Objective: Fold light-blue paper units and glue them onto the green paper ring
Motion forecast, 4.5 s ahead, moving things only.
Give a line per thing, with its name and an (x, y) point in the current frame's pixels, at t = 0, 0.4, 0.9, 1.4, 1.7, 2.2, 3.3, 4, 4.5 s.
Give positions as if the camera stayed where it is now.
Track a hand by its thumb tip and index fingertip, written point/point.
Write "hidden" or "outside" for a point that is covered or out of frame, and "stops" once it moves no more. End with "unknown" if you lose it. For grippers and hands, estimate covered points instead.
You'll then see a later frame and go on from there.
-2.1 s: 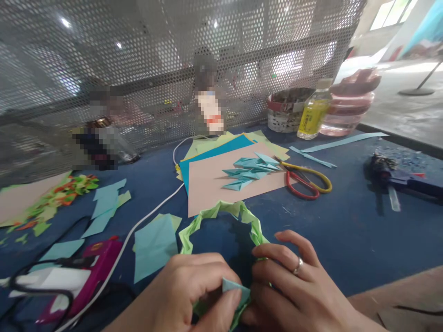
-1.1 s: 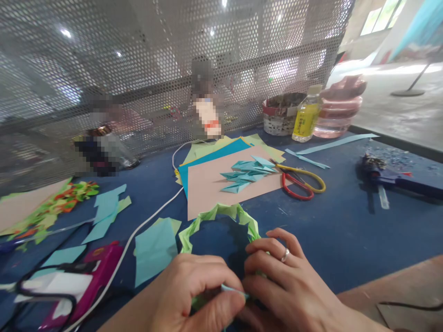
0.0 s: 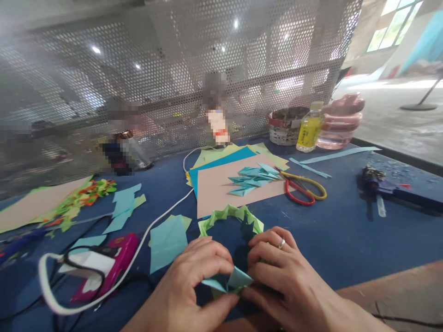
green paper ring: (230, 249) (231, 250) (230, 248) (230, 248) (231, 251) (232, 250) (228, 223) (224, 220) (222, 229)
folded light-blue paper unit: (239, 279) (238, 280) (237, 278) (237, 279) (237, 285) (241, 283) (222, 245) (202, 246) (199, 254)
left hand: (228, 287)/(236, 287) (230, 280)/(237, 294) (229, 282)/(237, 292) (230, 284)/(237, 295) (221, 302)/(237, 263) (203, 288)/(214, 251) (207, 241)/(212, 245) (174, 238)/(203, 233) (186, 210)/(201, 203)
right hand: (241, 283)/(252, 288) (243, 281)/(254, 289) (253, 279)/(246, 291) (250, 282)/(244, 287) (268, 278)/(241, 248) (286, 258)/(248, 254) (259, 236)/(250, 242) (279, 191)/(276, 187) (245, 195)/(243, 185)

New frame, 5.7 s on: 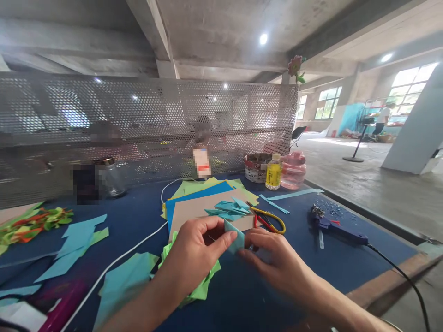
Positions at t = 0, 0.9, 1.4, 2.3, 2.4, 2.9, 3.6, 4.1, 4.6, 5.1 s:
folded light-blue paper unit: (234, 236) (239, 235) (233, 245) (207, 214) (204, 213) (200, 212) (202, 215) (200, 212) (197, 210) (195, 209)
dark blue hot glue gun: (335, 228) (335, 228) (335, 228) (280, 213) (263, 215) (237, 227) (237, 228) (237, 229) (238, 231) (238, 233)
left hand: (238, 231)/(232, 244) (243, 238)/(242, 240) (238, 236)/(238, 240) (207, 200)/(210, 206) (205, 197)/(207, 203) (204, 197)/(204, 201) (205, 201)/(205, 206) (203, 199)/(203, 204) (198, 197)/(200, 202) (195, 196)/(198, 202)
right hand: (238, 251)/(246, 261) (242, 249)/(246, 257) (274, 237)/(268, 237) (277, 227)/(276, 217) (260, 229)/(260, 214) (238, 238)/(231, 227) (240, 242)/(231, 229) (243, 244)/(234, 232) stops

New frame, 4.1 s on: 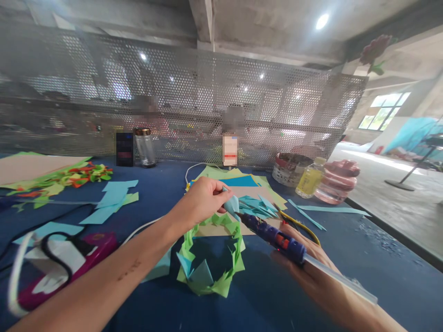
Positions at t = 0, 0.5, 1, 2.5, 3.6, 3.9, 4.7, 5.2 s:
green paper ring: (210, 253) (210, 253) (210, 253) (210, 253) (221, 284) (225, 288) (220, 293) (214, 296)
folded light-blue paper unit: (201, 274) (201, 274) (201, 274) (201, 274) (193, 329) outside hidden hidden
folded light-blue paper unit: (231, 205) (229, 202) (228, 200) (234, 205) (227, 258) (220, 294) (222, 306) (220, 314)
dark blue hot glue gun: (276, 237) (276, 239) (276, 242) (375, 255) stops
left hand: (238, 192)/(236, 197) (233, 189)/(233, 194) (230, 187)/(232, 194) (237, 190)/(241, 198) (228, 249)/(234, 258) (221, 277)/(223, 297) (216, 288)/(216, 322) (214, 296)/(223, 321)

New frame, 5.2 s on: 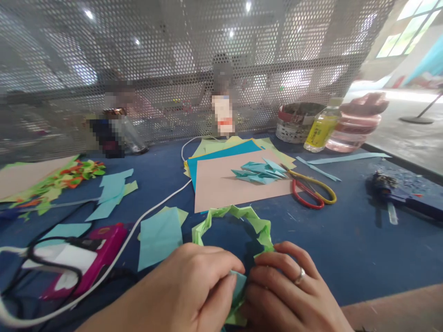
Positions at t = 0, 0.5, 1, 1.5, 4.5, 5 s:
green paper ring: (232, 262) (230, 262) (229, 262) (228, 263) (213, 276) (218, 274)
folded light-blue paper unit: (238, 285) (238, 287) (237, 289) (237, 294) (211, 329) (213, 327)
left hand: (228, 270)/(242, 289) (226, 276)/(244, 293) (225, 281)/(246, 294) (225, 291)/(248, 299) outside/(179, 297) unknown
right hand: (252, 282)/(249, 292) (252, 283)/(249, 298) (250, 285)/(251, 303) (251, 286)/(247, 291) outside/(222, 264) (287, 262)/(248, 265)

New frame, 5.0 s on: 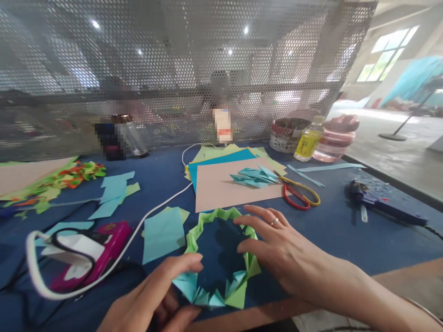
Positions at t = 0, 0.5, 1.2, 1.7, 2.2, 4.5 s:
green paper ring: (220, 257) (220, 225) (227, 225) stops
folded light-blue paper unit: (201, 296) (199, 257) (197, 233) stops
folded light-blue paper unit: (217, 298) (220, 256) (215, 241) stops
folded light-blue paper unit: hidden hidden (254, 182) (255, 176) (280, 258) (275, 235)
right hand: (277, 250)/(244, 254) (259, 232)/(249, 242) (260, 187)/(261, 181) (260, 182)/(261, 183) (291, 263)/(286, 262) (396, 209)/(386, 195)

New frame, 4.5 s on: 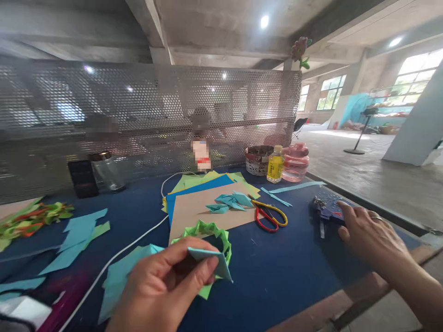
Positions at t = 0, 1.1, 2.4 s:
folded light-blue paper unit: (215, 263) (209, 209) (206, 206)
dark blue hot glue gun: (335, 216) (250, 233) (248, 236)
left hand: (216, 252)/(215, 250) (214, 195)/(216, 197) (212, 194)/(212, 198)
right hand: (340, 220)/(331, 207) (252, 247)/(249, 233) (254, 252)/(249, 239)

